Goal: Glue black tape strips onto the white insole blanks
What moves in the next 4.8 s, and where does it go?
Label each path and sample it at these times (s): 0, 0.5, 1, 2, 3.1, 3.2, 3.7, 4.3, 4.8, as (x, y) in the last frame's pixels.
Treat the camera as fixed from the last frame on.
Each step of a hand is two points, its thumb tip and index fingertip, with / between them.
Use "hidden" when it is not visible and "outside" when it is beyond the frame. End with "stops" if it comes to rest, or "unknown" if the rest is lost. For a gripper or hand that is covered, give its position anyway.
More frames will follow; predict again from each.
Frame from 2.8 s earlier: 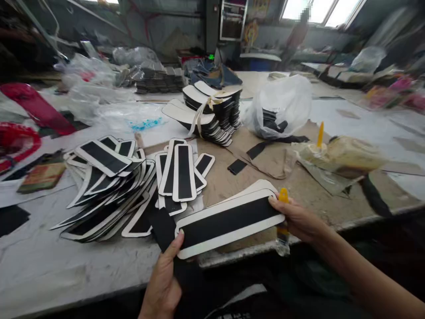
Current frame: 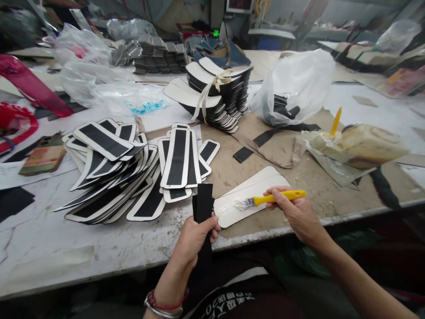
yellow-handled glue brush: (266, 199) (311, 190) (309, 215) (307, 182) (239, 202) (236, 199) (229, 198) (288, 187) (273, 184)
bunch of black tape strips: (203, 213) (203, 213) (193, 214) (198, 237) (198, 216) (200, 212) (203, 208) stops
black tape strip: hidden hidden hidden (297, 195) (252, 220) (254, 216) (250, 212) (250, 204) (244, 202)
left hand: (220, 216)/(217, 220) (222, 216)/(218, 219) (211, 217)/(211, 224) (217, 236)/(218, 243) (216, 211)/(211, 218) (218, 210)/(212, 217) (218, 207)/(212, 217) (217, 211)/(209, 217) (216, 208)/(208, 219)
right hand: (273, 191)/(267, 193) (311, 190)/(306, 186) (285, 212)/(274, 210) (285, 180)/(286, 189) (231, 213)/(243, 216) (228, 210)/(238, 214) (225, 205)/(230, 207) (277, 192)/(282, 197) (267, 187)/(273, 188)

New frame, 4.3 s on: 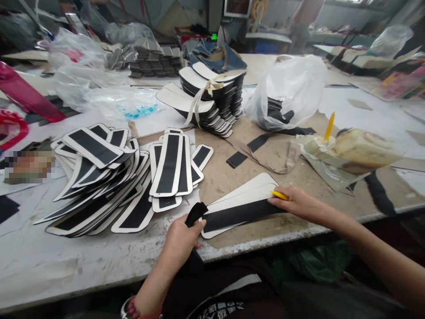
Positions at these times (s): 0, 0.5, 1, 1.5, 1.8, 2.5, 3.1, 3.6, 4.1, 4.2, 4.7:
yellow-handled glue brush: (280, 195) (266, 191) (267, 191) (288, 187) (291, 189) (297, 208) (302, 216) (300, 230) (291, 222) (285, 218) (264, 194)
bunch of black tape strips: (196, 216) (192, 216) (194, 216) (192, 215) (189, 217) (173, 231) (164, 241) (162, 242) (163, 236) (161, 236) (185, 222)
white insole blank: (241, 214) (241, 214) (241, 214) (241, 214) (240, 210) (236, 223) (235, 228) (232, 231) (238, 219) (236, 218) (167, 162)
black tape strip: (241, 214) (235, 211) (237, 210) (239, 210) (238, 211) (236, 221) (236, 225) (232, 230) (239, 219) (236, 218) (167, 162)
left hand: (206, 221)/(199, 228) (206, 218)/(197, 230) (206, 218)/(197, 228) (206, 217)/(197, 229) (206, 218)/(196, 230) (192, 228)/(183, 237) (184, 237)/(182, 239) (185, 238)/(180, 234) (179, 230)/(183, 237) (181, 230)/(180, 237) (201, 218)/(199, 225)
right hand: (269, 200)/(274, 205) (260, 194)/(267, 195) (258, 194)/(265, 194) (279, 185)/(280, 191) (273, 190)/(278, 193) (277, 207)/(277, 213) (279, 212)/(281, 220) (282, 213)/(284, 224) (275, 200)/(280, 217) (272, 192)/(279, 211) (287, 166)/(269, 182)

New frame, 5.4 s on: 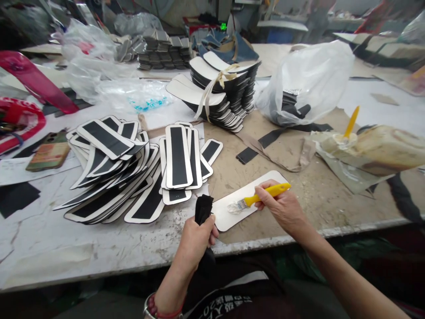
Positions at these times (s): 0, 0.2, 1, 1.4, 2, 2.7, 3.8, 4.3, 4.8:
yellow-handled glue brush: (259, 198) (283, 189) (264, 231) (285, 241) (253, 266) (274, 224) (262, 214) (281, 195) (279, 196)
bunch of black tape strips: (203, 212) (204, 213) (200, 218) (189, 232) (192, 246) (201, 214) (203, 209) stops
black tape strip: hidden hidden hidden hidden (230, 270) (253, 231) (245, 220) (249, 211) (250, 212)
left hand: (216, 215)/(217, 234) (217, 216)/(217, 236) (217, 220)/(213, 242) (210, 233)/(214, 235) (220, 243)/(218, 227) (215, 220)/(208, 225) (215, 216)/(206, 226) (220, 217)/(211, 229) (221, 219)/(212, 228)
right hand: (259, 187)/(259, 194) (280, 184)/(281, 187) (259, 229)/(255, 227) (265, 239)/(259, 248) (234, 267)/(233, 272) (257, 225)/(267, 236) (256, 218)/(261, 221) (276, 197)/(280, 197) (274, 197)/(278, 198)

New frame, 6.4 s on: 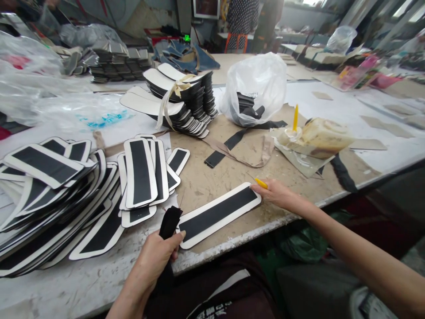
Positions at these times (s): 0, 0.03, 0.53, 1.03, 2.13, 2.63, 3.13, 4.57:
yellow-handled glue brush: (262, 184) (261, 185) (277, 220) hidden (173, 189) (172, 181) hidden outside
bunch of black tape strips: (170, 224) (170, 224) (136, 249) (110, 273) hidden hidden hidden outside
white insole blank: (219, 215) (219, 215) (215, 227) (207, 235) (98, 173) (98, 173) (98, 173) hidden
black tape strip: (219, 215) (219, 215) (217, 225) (210, 232) (98, 173) (98, 173) (98, 173) hidden
stack of black-striped insoles: (46, 199) (46, 199) (46, 199) (46, 199) (46, 199) (46, 199) (46, 199) (58, 199)
left hand: (188, 229)/(177, 246) (188, 229)/(177, 246) (163, 246)/(158, 249) (138, 266)/(142, 269) unknown
right hand: (252, 186)/(260, 195) (251, 188)/(259, 196) (256, 204)/(267, 211) unknown

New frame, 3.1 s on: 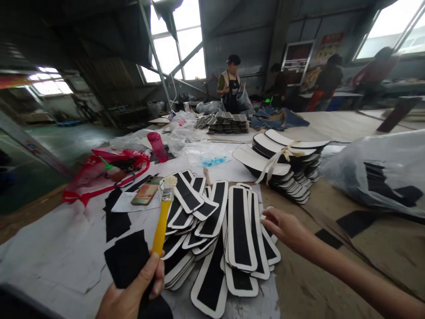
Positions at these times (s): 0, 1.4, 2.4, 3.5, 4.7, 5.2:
yellow-handled glue brush: hidden (145, 200) (132, 203) (142, 200) (144, 202) (134, 205)
bunch of black tape strips: hidden (141, 217) (132, 220) (139, 217) (144, 218) (136, 223)
stack of black-striped insoles: (186, 226) (182, 217) (200, 200) (202, 223) (187, 230) (174, 235)
right hand: (261, 219)/(260, 218) (182, 189)/(188, 192) (193, 178)/(204, 166) (200, 211)/(206, 194) (175, 210)/(187, 209) (154, 219)/(182, 199)

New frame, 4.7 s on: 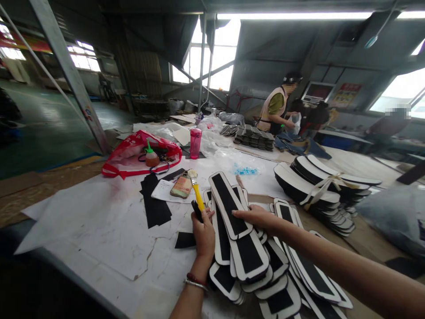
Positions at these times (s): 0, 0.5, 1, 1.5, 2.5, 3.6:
yellow-handled glue brush: (198, 195) (191, 196) (187, 193) (160, 198) (193, 188) (194, 189)
bunch of black tape strips: (197, 212) (192, 215) (188, 215) (162, 215) (188, 207) (187, 206)
stack of black-striped insoles: (239, 235) (229, 238) (241, 232) (238, 229) (250, 230) (237, 220)
left hand: (203, 210)/(204, 211) (200, 211)/(203, 210) (196, 210)/(199, 209) (173, 208)/(169, 205) (199, 204)/(205, 205) (200, 205)/(206, 205)
right hand: (234, 212)/(237, 213) (223, 215)/(235, 202) (234, 210)/(238, 199) (244, 234)/(229, 207) (292, 270)/(277, 227) (266, 239)/(256, 213)

